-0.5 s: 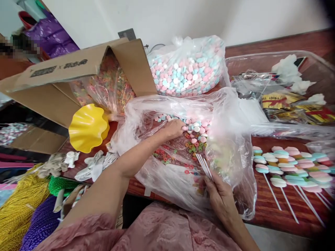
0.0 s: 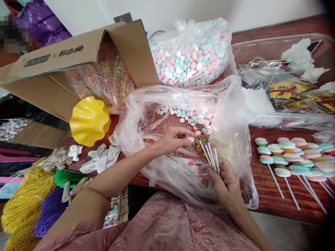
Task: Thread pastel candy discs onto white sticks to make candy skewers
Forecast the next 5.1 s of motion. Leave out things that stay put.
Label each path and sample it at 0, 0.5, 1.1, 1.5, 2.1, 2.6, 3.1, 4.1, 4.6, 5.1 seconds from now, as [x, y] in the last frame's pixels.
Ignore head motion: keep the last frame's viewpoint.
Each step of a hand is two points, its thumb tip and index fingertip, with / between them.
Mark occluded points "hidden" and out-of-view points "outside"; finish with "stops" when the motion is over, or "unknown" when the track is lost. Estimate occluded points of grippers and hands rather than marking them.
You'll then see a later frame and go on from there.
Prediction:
bunch of white sticks: [211, 158] [198, 163] [197, 164] [196, 165] [200, 166] [213, 159] [208, 160] [207, 163] [205, 162] [203, 171]
candy skewer: hidden hidden hidden hidden [194, 166] [206, 161] [201, 161] [201, 163] [198, 161] [196, 167]
blue and pink candy disc: [190, 139] [179, 152] [176, 150] [179, 152] [185, 156] [206, 161] [201, 162] [201, 164] [199, 162] [196, 168]
left hand: [194, 143]/[196, 137] [181, 155]/[183, 148] [180, 153]/[180, 149] [178, 154]/[184, 151] [187, 161]/[191, 155] [167, 141]/[168, 147] [166, 134]/[168, 137] [188, 131]/[189, 134] [192, 155]/[188, 153] [187, 159]/[186, 159]
right hand: [209, 168]/[205, 167] [197, 174]/[195, 178] [196, 174]/[194, 178] [193, 177]/[193, 186] [194, 176]/[193, 185] [206, 168]/[206, 177] [204, 171]/[200, 174] [204, 173]/[199, 174] [203, 173]/[202, 181] [201, 178]/[200, 185]

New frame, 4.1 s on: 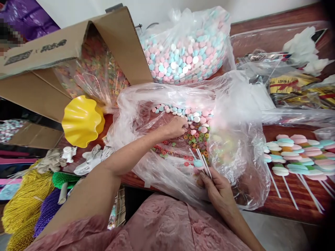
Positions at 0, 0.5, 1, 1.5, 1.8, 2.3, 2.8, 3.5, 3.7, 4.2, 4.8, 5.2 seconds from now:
bunch of white sticks: [205, 163] [202, 162] [200, 173] [198, 171] [199, 173] [199, 178] [199, 173] [206, 160] [205, 162] [205, 162] [206, 164] [204, 167]
candy skewer: [198, 163] [195, 162] [193, 168] [190, 168] [191, 170] [190, 172] [191, 169] [199, 163] [200, 164] [199, 164] [200, 165] [197, 167]
blue and pink candy disc: [198, 164] [195, 163] [192, 169] [191, 170] [191, 170] [190, 172] [191, 169] hidden hidden hidden hidden hidden
orange gummy ring: hidden [182, 153] [180, 159] [175, 158] [175, 158] [178, 159] [186, 164] [199, 161] [199, 162] [198, 161] [199, 162] [195, 167]
white candy disc: hidden hidden hidden hidden hidden hidden hidden hidden hidden [181, 131] [183, 135] [177, 152]
left hand: [185, 130]/[187, 132] [187, 157]/[183, 154] [182, 161]/[181, 161] [179, 162]/[176, 157] [178, 161]/[176, 158] [180, 163]/[176, 158] [187, 166]/[185, 163] [179, 118]/[177, 117] [178, 128]/[180, 129] [179, 135]/[177, 137] [182, 137]/[187, 136] [184, 163]/[181, 152]
right hand: [201, 174]/[196, 174] [199, 174]/[198, 182] [198, 179]/[196, 187] [197, 179]/[196, 188] [198, 181]/[195, 187] [198, 184]/[196, 191] [196, 181]/[195, 191] [202, 172]/[201, 180] [202, 172]/[200, 180] [201, 173]/[200, 180] [202, 173]/[201, 180] [203, 179]/[202, 187]

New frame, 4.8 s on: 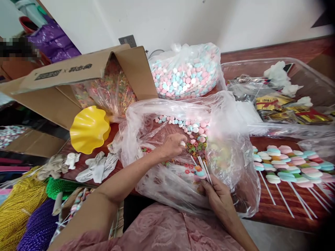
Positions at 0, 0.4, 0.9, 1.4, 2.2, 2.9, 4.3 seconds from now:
bunch of white sticks: [205, 170] [203, 172] [199, 177] [199, 174] [200, 172] [203, 168] [208, 165]
candy skewer: [199, 172] [196, 173] [195, 176] [191, 173] [191, 173] [197, 171] [201, 164]
orange gummy ring: [198, 169] [195, 172] [193, 174] [189, 170] [190, 169] hidden hidden
white candy disc: [183, 144] [179, 157] [179, 162] [180, 159] [184, 159] [195, 164] [199, 158]
left hand: [182, 146]/[186, 144] [185, 167]/[182, 157] [186, 167]/[184, 161] [183, 163]/[182, 152] [185, 165]/[187, 158] [196, 172]/[200, 167] [186, 149]/[184, 150]
right hand: [201, 179]/[200, 186] [202, 183]/[202, 192] [201, 184]/[198, 189] [194, 181]/[195, 193] [195, 182]/[194, 193] [198, 177]/[199, 187] [205, 175]/[206, 184]

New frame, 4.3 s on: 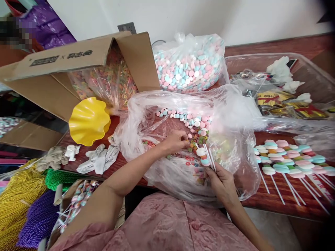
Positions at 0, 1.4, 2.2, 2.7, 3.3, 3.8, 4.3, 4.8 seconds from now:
bunch of white sticks: [210, 158] [199, 156] [208, 156] [199, 158] [203, 166] [208, 174] [207, 176] [203, 166]
candy skewer: [203, 156] [192, 157] [201, 156] [193, 157] [195, 165] [196, 163] [195, 166] [194, 163]
blue and pink candy disc: hidden hidden hidden [180, 145] [184, 154] [187, 154] [183, 155] [183, 152]
left hand: [188, 143]/[186, 143] [195, 155]/[192, 158] [163, 120]/[163, 121] [182, 148]/[178, 146] [186, 156]/[181, 153] [188, 156]/[186, 153] [186, 158]/[185, 159] [185, 156]/[185, 154]
right hand: [207, 167]/[207, 176] [194, 166]/[195, 175] [203, 166]/[204, 176] [198, 167]/[197, 175] [201, 175]/[201, 182] [204, 176]/[202, 181] [206, 179]/[203, 184] [201, 176]/[202, 184]

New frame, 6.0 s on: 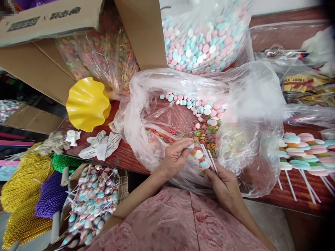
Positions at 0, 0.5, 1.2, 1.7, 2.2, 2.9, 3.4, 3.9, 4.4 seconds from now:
bunch of white sticks: [210, 159] [204, 158] [212, 162] hidden hidden [213, 155] [216, 150] [215, 158] [209, 161]
candy skewer: hidden hidden hidden hidden hidden [208, 152] [208, 146] [203, 150] [197, 155]
pale blue candy disc: hidden hidden hidden hidden hidden [179, 122] [187, 119] [193, 134] [186, 138]
left hand: [193, 150]/[195, 144] [195, 147]/[198, 141] [191, 139]/[197, 134] [190, 146]/[192, 149] [183, 103]/[182, 105] [174, 124]/[182, 122] [180, 127]/[182, 130] [197, 136]/[198, 131] [190, 140]/[187, 131]
right hand: [206, 169]/[208, 179] [196, 166]/[197, 178] [213, 166]/[212, 178] unknown

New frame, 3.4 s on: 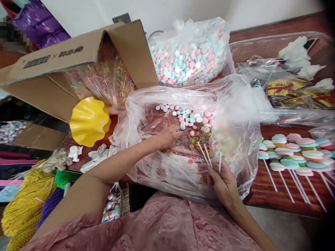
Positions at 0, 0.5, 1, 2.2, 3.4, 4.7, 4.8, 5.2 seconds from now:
bunch of white sticks: [210, 157] [210, 164] [203, 168] [202, 171] [212, 166] [213, 156] [210, 157] [214, 157]
candy skewer: [203, 153] [198, 158] [192, 163] [193, 167] [205, 164] [207, 156] [204, 157] [207, 157]
pale blue candy disc: [182, 128] [184, 143] [179, 148] [187, 154] [206, 165] [208, 158] [205, 159] [209, 160]
left hand: [177, 136]/[179, 138] [187, 146]/[189, 140] [181, 150]/[180, 140] [191, 163]/[190, 156] [188, 145]/[191, 145] [185, 132]/[185, 133] [182, 129]/[184, 129] [183, 125]/[184, 125]
right hand: [208, 166]/[204, 166] [205, 171]/[204, 175] [200, 173]/[201, 181] [193, 175]/[188, 171] [207, 172]/[211, 184] [206, 163]/[210, 176] stops

